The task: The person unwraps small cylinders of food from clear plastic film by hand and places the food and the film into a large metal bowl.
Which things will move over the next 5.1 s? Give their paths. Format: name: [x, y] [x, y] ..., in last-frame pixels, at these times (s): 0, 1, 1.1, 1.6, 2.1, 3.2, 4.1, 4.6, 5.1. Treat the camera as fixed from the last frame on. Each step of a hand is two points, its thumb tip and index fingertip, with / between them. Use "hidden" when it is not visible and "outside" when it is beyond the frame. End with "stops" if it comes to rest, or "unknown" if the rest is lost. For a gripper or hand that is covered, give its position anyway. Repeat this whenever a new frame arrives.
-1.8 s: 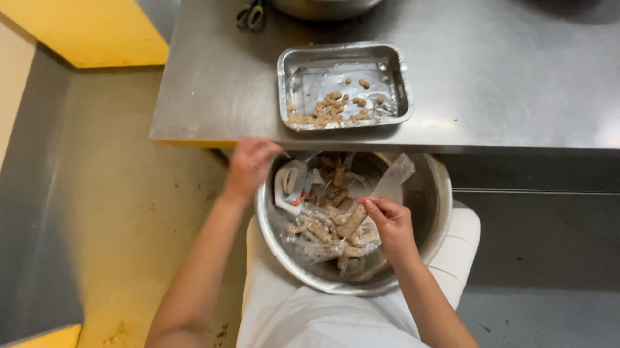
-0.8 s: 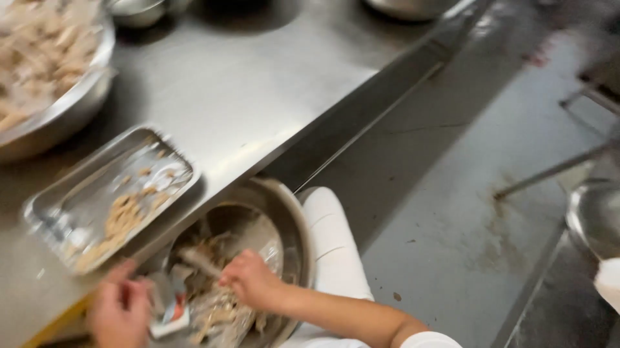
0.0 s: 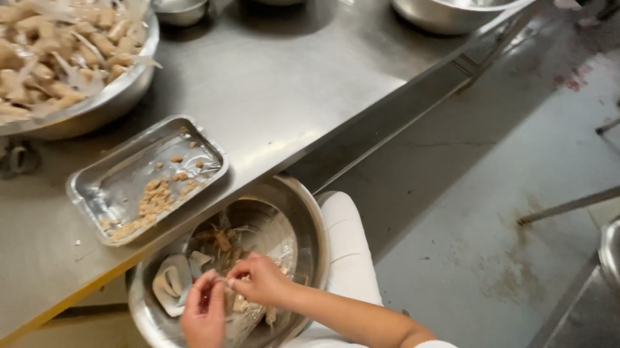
white cloth with red print: [175, 282] [175, 282] [175, 282] [205, 278] [202, 287] [149, 298] stops
film-wrapped food cylinder: [232, 286] [251, 301] [253, 300] [253, 289] [253, 298] hidden hidden hidden hidden
film-wrapped food cylinder: hidden hidden hidden hidden hidden hidden [257, 296] [254, 289] [261, 272]
left hand: [218, 283]/[210, 272] [238, 296]/[239, 292] [242, 293]/[243, 291] [228, 285]/[222, 280] [207, 284]/[206, 289] [238, 245]/[236, 237] [182, 265]/[195, 253] [243, 283]/[236, 284] [170, 248]/[148, 226]
right hand: [231, 281]/[228, 283] [250, 288]/[240, 287] [251, 285]/[249, 294] [253, 283]/[251, 291] [245, 292]/[243, 299] [260, 266]/[251, 287] [249, 283]/[246, 295] [251, 280]/[256, 285] [268, 249]/[270, 256]

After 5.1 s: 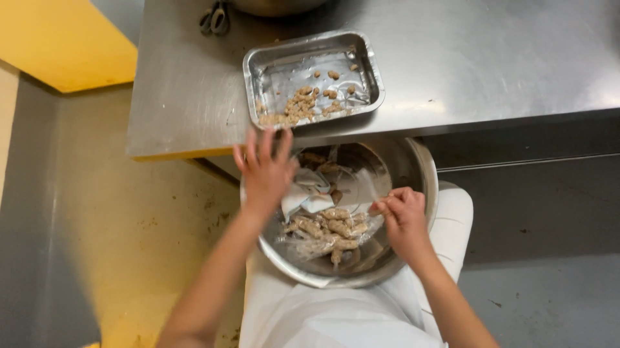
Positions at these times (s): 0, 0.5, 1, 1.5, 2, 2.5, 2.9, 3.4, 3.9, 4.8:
film-wrapped food cylinder: [361, 220] [343, 216] [349, 226] [350, 227] [340, 222] [350, 227] [342, 226] [335, 230] [330, 221] [339, 236]
left hand: [294, 156]/[291, 128] [327, 198]/[334, 197] [340, 205]/[347, 223] [343, 217]/[359, 206] [278, 139]/[283, 110] [348, 223]/[349, 208] [245, 140]/[259, 103] [262, 155]/[287, 131] [292, 201]/[297, 199] [335, 227]/[336, 225]
right hand: [378, 205]/[376, 211] [351, 206]/[351, 209] [359, 204]/[356, 208] [344, 226]/[345, 223] [353, 217]/[353, 212] [354, 216]/[353, 211] [357, 224]/[358, 219] [345, 228]/[347, 224] [341, 220]/[343, 213] [343, 230]/[337, 224]

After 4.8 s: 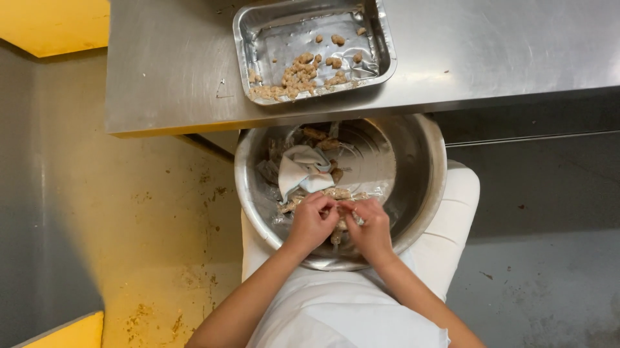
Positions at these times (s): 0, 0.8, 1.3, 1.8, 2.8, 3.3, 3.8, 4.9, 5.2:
white cloth with red print: [304, 170] [339, 177] [325, 156] stops
film-wrapped food cylinder: [341, 219] [345, 196] [335, 184] hidden hidden hidden hidden hidden hidden
film-wrapped food cylinder: hidden hidden hidden hidden [352, 211] [341, 188] [354, 189] [362, 195] [352, 196]
left hand: [337, 210]/[338, 207] [339, 169]/[341, 174] [342, 200]/[337, 172] [321, 211]/[322, 202] [253, 109]/[243, 97] [275, 142]/[288, 138] [356, 185]/[356, 185] [239, 129]/[236, 119] [245, 82]/[267, 68]
right hand: [345, 213]/[339, 207] [345, 188]/[341, 189] [344, 176]/[340, 172] [346, 177]/[344, 174] [348, 204]/[341, 210] [360, 173]/[354, 172] [361, 168]/[358, 170] [369, 183]/[365, 188] [355, 193]/[354, 198]

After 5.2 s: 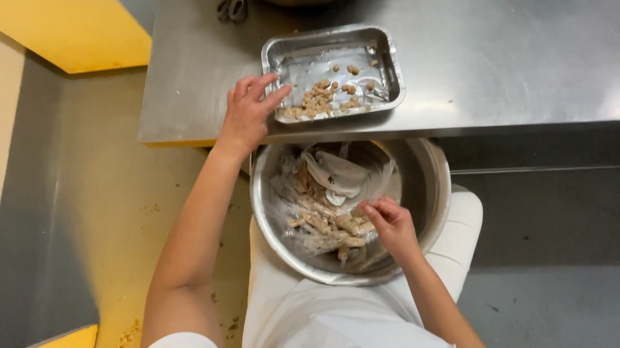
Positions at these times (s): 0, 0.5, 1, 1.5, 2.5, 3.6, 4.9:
film-wrapped food cylinder: [360, 210] [345, 217] [348, 218] [353, 225] [368, 216] [348, 189] hidden
left hand: [268, 102]/[288, 91] [348, 202]/[353, 204] [351, 197]/[352, 206] [347, 213]/[346, 213] [365, 207]/[365, 207] [357, 206]/[345, 171] [372, 206]/[376, 206]
right hand: [364, 207]/[362, 211] [349, 202]/[350, 207] [350, 209]/[350, 206] [354, 213]/[350, 212] [373, 210]/[369, 206] [361, 177]/[352, 166] [369, 223]/[366, 205]

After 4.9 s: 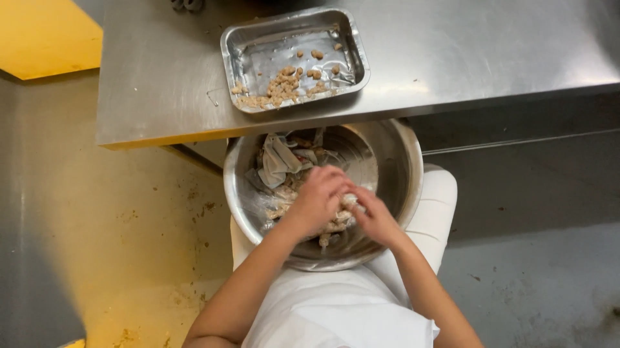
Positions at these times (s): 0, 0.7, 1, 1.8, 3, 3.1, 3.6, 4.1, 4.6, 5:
film-wrapped food cylinder: hidden [330, 213] [324, 208] [319, 196] [330, 205] [331, 213] [337, 218] [336, 221] [357, 209] [333, 209]
left hand: [347, 189]/[351, 189] [317, 173]/[326, 180] [322, 174]/[328, 191] [217, 131]/[222, 126] [335, 179]/[334, 174] [322, 175]/[327, 172] [316, 186]/[321, 188] [336, 207]/[332, 200] [250, 128]/[264, 95] [337, 195]/[346, 202]
right hand: [346, 207]/[342, 190] [328, 212]/[327, 209] [328, 201]/[321, 208] [335, 185]/[329, 184] [332, 178]/[327, 184] [327, 192]/[321, 200] [329, 203]/[324, 209] [336, 206]/[338, 213] [379, 196]/[375, 203] [324, 190]/[325, 186]

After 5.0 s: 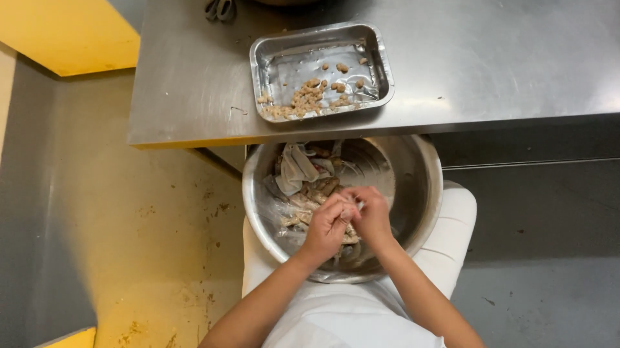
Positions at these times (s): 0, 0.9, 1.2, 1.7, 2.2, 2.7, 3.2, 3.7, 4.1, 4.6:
white cloth with red print: [295, 167] [295, 167] [295, 167] [310, 163] [338, 179] [304, 171] stops
film-wrapped food cylinder: hidden hidden hidden hidden hidden hidden [362, 200] [349, 214] [352, 230] [344, 200]
left hand: [354, 208]/[363, 216] [345, 222]/[344, 218] [343, 221]/[346, 218] [313, 184]/[319, 179] [326, 176]/[331, 182] [321, 179]/[322, 174] [351, 178]/[361, 172] [355, 183]/[357, 203] [240, 118]/[237, 100] [294, 163]/[301, 162]
right hand: [341, 202]/[342, 198] [349, 219]/[353, 213] [346, 223]/[345, 216] [359, 201]/[351, 203] [339, 202]/[336, 207] [337, 222]/[339, 216] [357, 211]/[359, 196] [352, 212]/[343, 214] [350, 219]/[343, 226] [357, 185]/[355, 183]

